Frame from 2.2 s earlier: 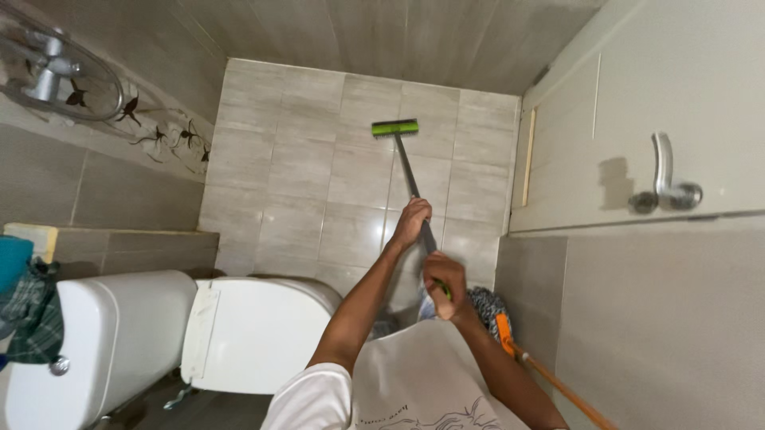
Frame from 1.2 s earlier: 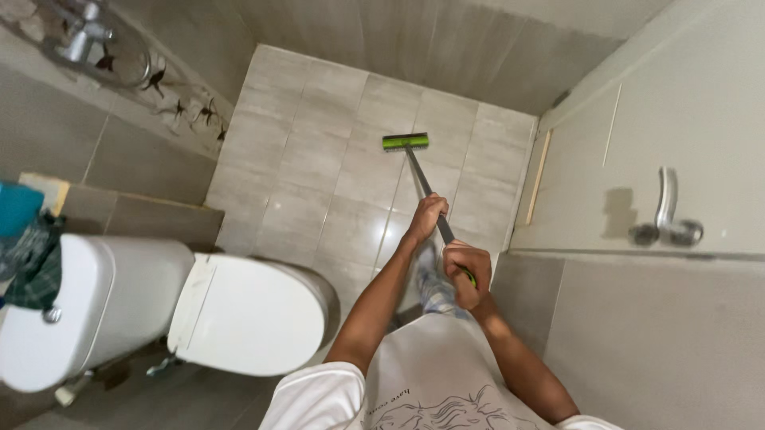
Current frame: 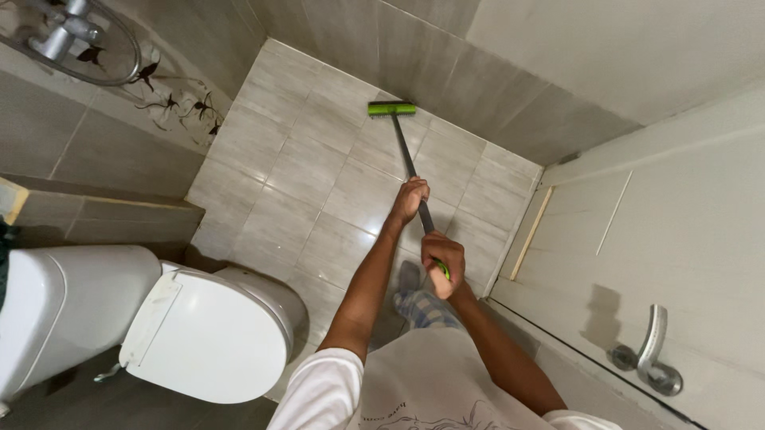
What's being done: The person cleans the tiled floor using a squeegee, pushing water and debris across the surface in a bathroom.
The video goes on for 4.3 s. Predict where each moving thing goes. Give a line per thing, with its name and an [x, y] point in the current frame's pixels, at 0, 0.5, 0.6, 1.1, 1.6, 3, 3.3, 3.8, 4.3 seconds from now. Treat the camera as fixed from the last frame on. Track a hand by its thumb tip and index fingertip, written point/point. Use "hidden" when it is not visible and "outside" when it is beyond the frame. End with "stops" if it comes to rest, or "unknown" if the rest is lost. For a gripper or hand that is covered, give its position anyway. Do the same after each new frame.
green squeegee with long grey handle: [409, 162] [395, 241] [392, 267] [384, 294] [384, 165] [370, 242] [351, 170] [334, 94] [376, 160]
left hand: [427, 189]/[421, 197] [420, 252]/[418, 259] [418, 272]/[416, 279] [415, 296]/[412, 302] [413, 190]/[409, 196] [405, 247]/[403, 253] [390, 186]/[390, 194] [372, 120]/[374, 129] [410, 171]/[413, 178]
right hand: [428, 268]/[434, 265] [415, 365]/[423, 361] [412, 403]/[422, 396] outside [428, 265]/[440, 263] [428, 358]/[435, 349] [416, 257]/[424, 253] [399, 141]/[410, 141] [461, 227]/[468, 223]

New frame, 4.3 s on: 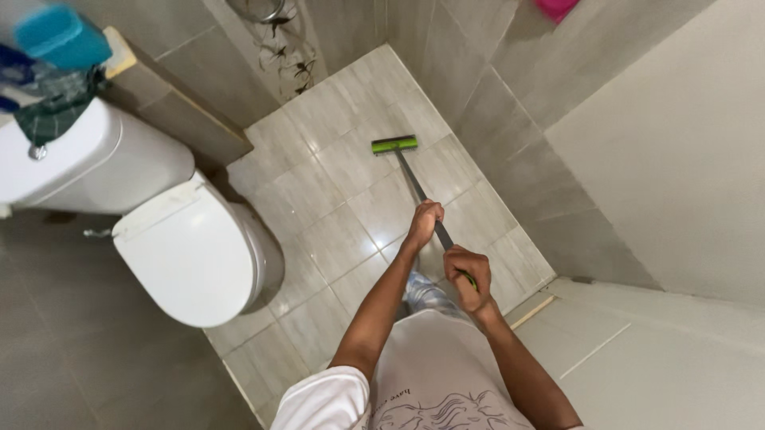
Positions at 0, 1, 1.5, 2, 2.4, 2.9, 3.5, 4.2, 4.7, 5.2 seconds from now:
green squeegee with long grey handle: [417, 186] [424, 89] [419, 36] [440, 93] [458, 134] [439, 78] [424, 29] [442, 150] [440, 156] [392, 108]
left hand: [440, 212]/[439, 219] [439, 128]/[436, 138] [437, 84]/[437, 94] [457, 131]/[457, 141] [477, 167]/[474, 174] [458, 120]/[457, 129] [449, 77]/[449, 81] [461, 173]/[462, 181] [459, 181]/[460, 188] [416, 140]/[416, 149]
right hand: [455, 279]/[462, 279] [454, 146]/[464, 154] [463, 77]/[470, 86] [493, 146]/[499, 146] [523, 191]/[528, 200] [504, 118]/[505, 134] [492, 51]/[497, 67] [523, 218]/[525, 214] [525, 227]/[529, 219] [462, 171]/[467, 162]

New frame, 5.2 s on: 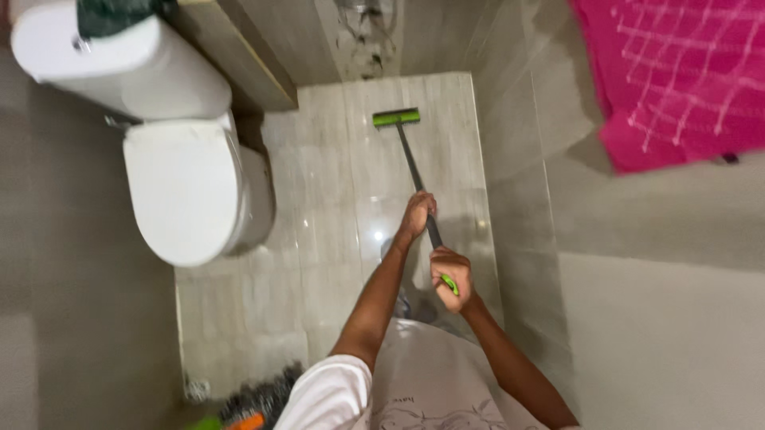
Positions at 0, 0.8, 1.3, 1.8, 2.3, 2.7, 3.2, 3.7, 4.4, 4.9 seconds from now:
green squeegee with long grey handle: [415, 173] [394, 152] [403, 235] [383, 185] [352, 114] [364, 157] [394, 219] [352, 161] [327, 121] [381, 206]
left hand: [431, 204]/[428, 212] [413, 178]/[415, 189] [425, 247]/[424, 255] [401, 206]/[405, 216] [379, 147]/[380, 158] [393, 180]/[397, 190] [423, 227]/[426, 235] [387, 180]/[389, 186] [368, 142]/[372, 149] [410, 210]/[417, 219]
right hand: [437, 286]/[446, 280] [419, 246]/[424, 244] [446, 349]/[456, 347] [417, 291]/[424, 286] [382, 201]/[390, 195] [413, 250]/[419, 243] [467, 321]/[475, 313] [416, 245]/[419, 236] [388, 176]/[393, 171] [464, 286]/[473, 279]

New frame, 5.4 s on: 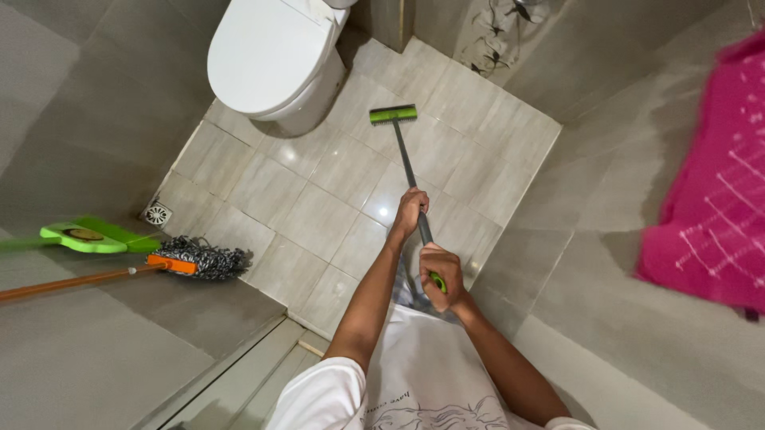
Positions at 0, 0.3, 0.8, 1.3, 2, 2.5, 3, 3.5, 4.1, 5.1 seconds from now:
green squeegee with long grey handle: [408, 167] [391, 113] [377, 53] [394, 127] [400, 162] [366, 107] [374, 182] [371, 260] [354, 218] [347, 247]
left hand: [422, 199]/[423, 209] [410, 152]/[410, 162] [399, 102]/[399, 114] [418, 158]/[418, 169] [421, 189]/[423, 200] [394, 145]/[393, 153] [402, 198]/[405, 210] [404, 264]/[404, 272] [386, 231]/[386, 239] [385, 250]/[386, 257]
right hand: [423, 280]/[433, 279] [411, 214]/[417, 209] [394, 134]/[400, 130] [424, 215]/[433, 213] [434, 268]/[442, 262] [389, 195]/[397, 191] [409, 283]/[417, 281] [408, 386]/[417, 381] [386, 333]/[395, 328] [396, 358]/[405, 352]

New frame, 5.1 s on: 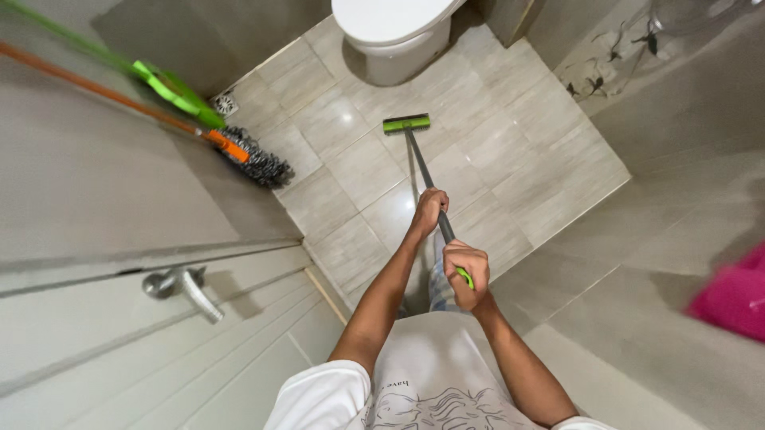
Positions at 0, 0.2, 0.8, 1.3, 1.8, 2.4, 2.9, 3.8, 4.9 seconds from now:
green squeegee with long grey handle: [424, 172] [411, 197] [410, 152] [403, 119] [380, 196] [365, 146] [339, 56] [320, 126] outside
left hand: [444, 202]/[442, 209] [432, 222]/[430, 229] [432, 184]/[430, 193] [429, 156]/[427, 163] [413, 220]/[411, 227] [400, 177]/[399, 183] [375, 97]/[376, 104] [356, 162]/[356, 173] [335, 46]/[335, 54]
right hand: [449, 275]/[459, 275] [427, 309]/[437, 307] [437, 252]/[447, 251] [440, 206]/[448, 204] [416, 305]/[426, 303] [411, 244]/[415, 236] [389, 118]/[392, 113] [335, 221]/[341, 217] [300, 37]/[309, 35]

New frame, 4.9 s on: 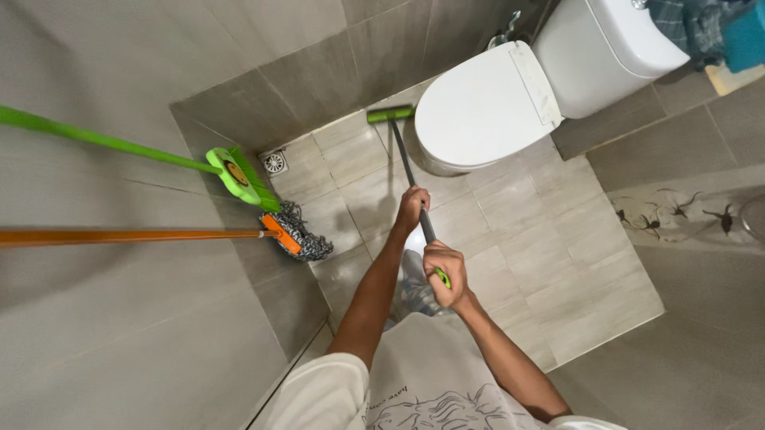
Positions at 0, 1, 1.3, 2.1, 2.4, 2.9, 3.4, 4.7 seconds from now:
green squeegee with long grey handle: [408, 168] [415, 308] [423, 297] [389, 177] [400, 212] [458, 306] [443, 283] [463, 240]
left hand: [427, 199]/[425, 206] [437, 304]/[437, 313] [446, 299]/[446, 308] [412, 200]/[410, 208] [426, 226]/[424, 233] [479, 298]/[479, 306] [465, 284]/[464, 291] [479, 233]/[481, 239]
right hand: [429, 275]/[439, 274] outside outside [430, 282]/[436, 276] [453, 321]/[459, 317] outside [533, 415]/[535, 404] [582, 320]/[583, 312]

